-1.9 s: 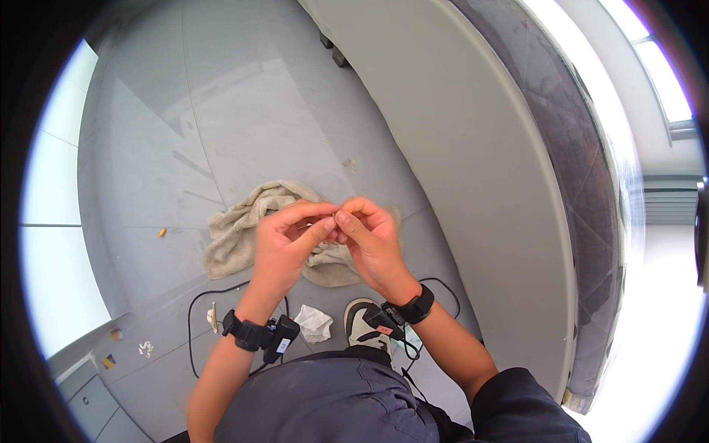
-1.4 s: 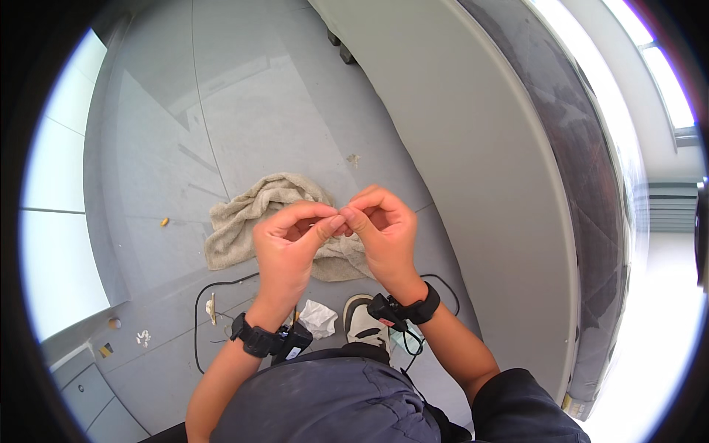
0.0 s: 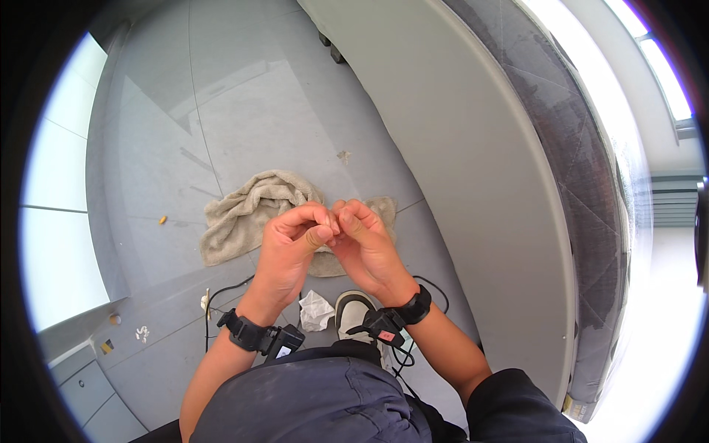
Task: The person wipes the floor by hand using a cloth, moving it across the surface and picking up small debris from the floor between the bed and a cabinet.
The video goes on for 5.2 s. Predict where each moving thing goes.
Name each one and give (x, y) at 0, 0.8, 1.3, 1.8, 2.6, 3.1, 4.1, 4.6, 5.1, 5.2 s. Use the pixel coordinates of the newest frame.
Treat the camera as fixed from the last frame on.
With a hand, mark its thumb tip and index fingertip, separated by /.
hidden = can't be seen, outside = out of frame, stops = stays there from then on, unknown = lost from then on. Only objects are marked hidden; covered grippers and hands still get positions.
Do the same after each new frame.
beige cloth: (264, 210) (264, 210) (264, 210) (264, 210) (264, 210) (299, 217) (309, 208) (313, 221) stops
left hand: (330, 229)/(328, 229) (329, 222)/(338, 220) (326, 227)/(333, 226) (322, 222)/(320, 223) (301, 217)/(307, 220) (296, 237)/(298, 211) (300, 219)/(301, 184) (298, 252)/(293, 246) (308, 189)/(303, 184) (308, 190)/(303, 185)
right hand: (347, 211)/(343, 217) (349, 215)/(349, 219) (337, 218)/(342, 220) (328, 221)/(327, 222) (343, 225)/(347, 223) (353, 226)/(352, 210) (365, 236)/(370, 219) (345, 194)/(355, 191) (348, 164)/(354, 164) (348, 165)/(353, 164)

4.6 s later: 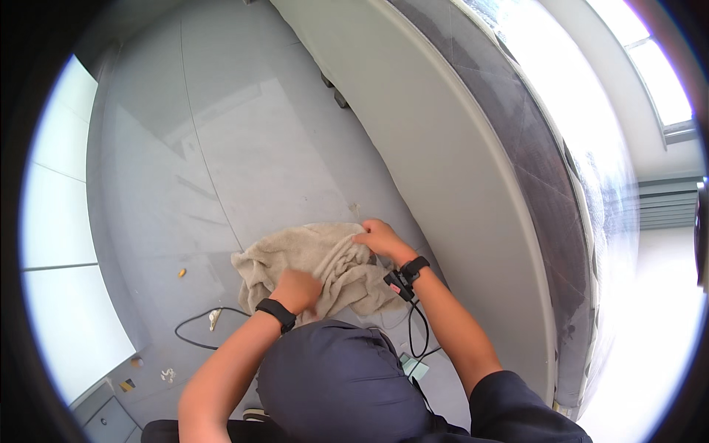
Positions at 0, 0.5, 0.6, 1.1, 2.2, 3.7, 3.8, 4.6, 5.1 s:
beige cloth: (319, 266) (314, 258) (313, 257) (310, 257) (319, 252) stops
left hand: (308, 296)/(303, 291) (313, 239)/(308, 235) stops
right hand: (347, 240)/(355, 235) (347, 211)/(353, 210) (347, 212)/(352, 211) (347, 211)/(353, 211) (344, 216)/(351, 217) (353, 225)/(359, 230) (353, 222)/(359, 228) (356, 213)/(359, 214) (354, 219)/(357, 219)

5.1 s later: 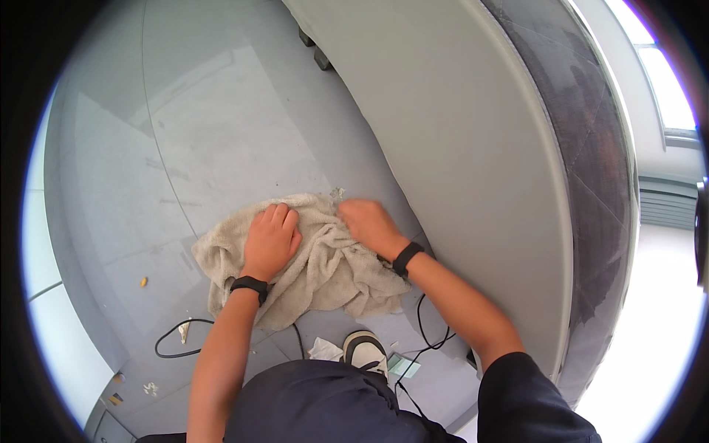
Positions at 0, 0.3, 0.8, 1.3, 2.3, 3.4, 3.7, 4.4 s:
beige cloth: (306, 259) (311, 252) (312, 250) (279, 157) (327, 201) (202, 254) (265, 90) (315, 104)
left hand: (295, 228)/(294, 219) (297, 229)/(295, 220) (300, 232)/(307, 213) (273, 138)/(273, 109) (318, 217)/(311, 181) (236, 313)/(222, 293) (180, 236)/(155, 198) unknown
right hand: (348, 201)/(351, 202) (354, 189)/(359, 193) (329, 258)/(345, 223) (285, 115)/(305, 82) (327, 125)/(352, 104) (178, 224)/(166, 224) (274, 53)/(271, 38) (338, 92)/(341, 78)

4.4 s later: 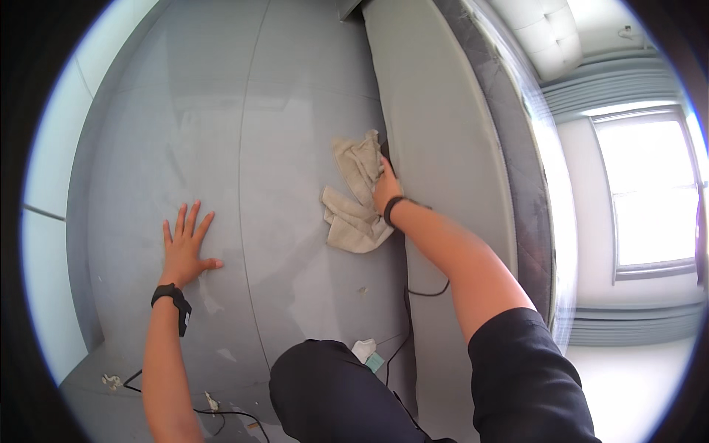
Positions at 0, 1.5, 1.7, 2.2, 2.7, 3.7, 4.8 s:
beige cloth: (359, 197) (338, 324) (326, 325) (343, 322) (322, 325) (334, 329) (334, 325)
right hand: (381, 198)/(387, 186) (369, 278)/(381, 263) (352, 300)/(355, 293) (375, 272)/(376, 270) (350, 287)/(348, 284) (366, 268)/(365, 265) (363, 273)/(361, 271)

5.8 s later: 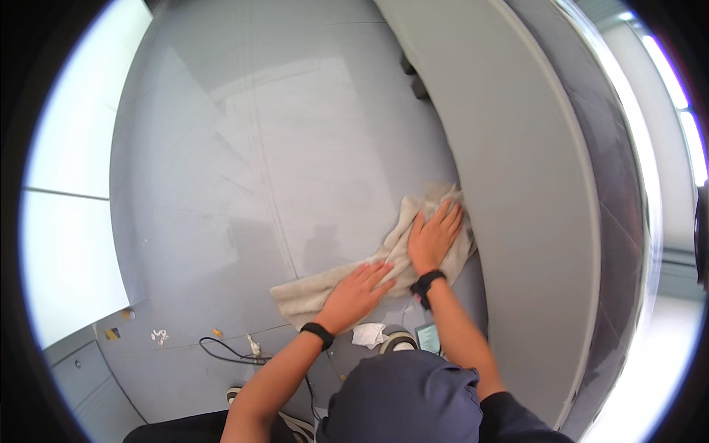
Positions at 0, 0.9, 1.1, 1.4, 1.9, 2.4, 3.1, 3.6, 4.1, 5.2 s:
beige cloth: (393, 260) (341, 232) (362, 236) (337, 228) (239, 124) (190, 139) (189, 192) (194, 291) (188, 271) (251, 214)
left hand: (374, 296)/(393, 279) (342, 283)/(351, 265) (327, 287)/(341, 270) (308, 260)/(319, 237) (232, 150)/(225, 131) (187, 165)/(176, 153) (229, 208)/(207, 204) (273, 251)/(245, 258) (171, 273)/(155, 259) (218, 237)/(220, 214)
right hand: (420, 213)/(451, 200) (362, 215)/(365, 183) (386, 243)/(408, 219) (365, 179)/(395, 163) (248, 77)/(260, 57) (186, 101)/(181, 86) (182, 196)/(161, 187) (198, 320)/(179, 328) (253, 269)/(216, 249) (330, 197)/(290, 188)

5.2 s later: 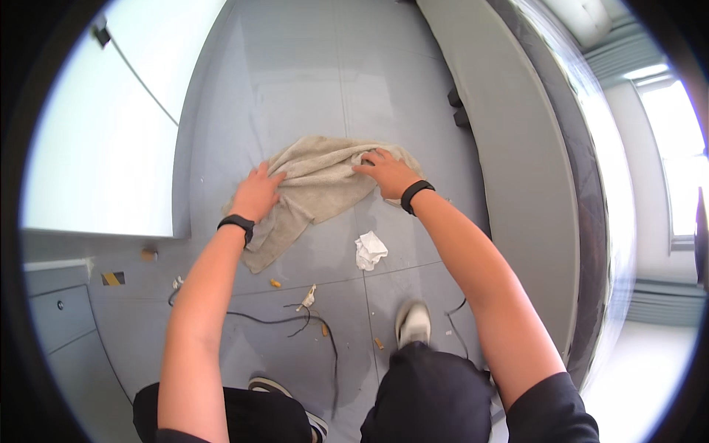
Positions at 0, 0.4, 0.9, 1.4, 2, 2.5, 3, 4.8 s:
beige cloth: (316, 183) (345, 175) (409, 217) (408, 290) (417, 205) (338, 176) (441, 227) (408, 271)
left hand: (278, 197)/(285, 177) (321, 220)/(327, 184) (389, 250)/(398, 230) (376, 287)/(386, 284) (385, 210)/(387, 193) (285, 213)/(276, 191) (409, 189)/(425, 190) (369, 262)/(365, 250)
right hand: (386, 184)/(355, 170) (410, 165)/(384, 150) (468, 240)/(456, 218) (444, 318)/(451, 303) (428, 220)/(445, 204) (349, 192)/(357, 175) (467, 246)/(474, 238) (439, 284)/(444, 281)

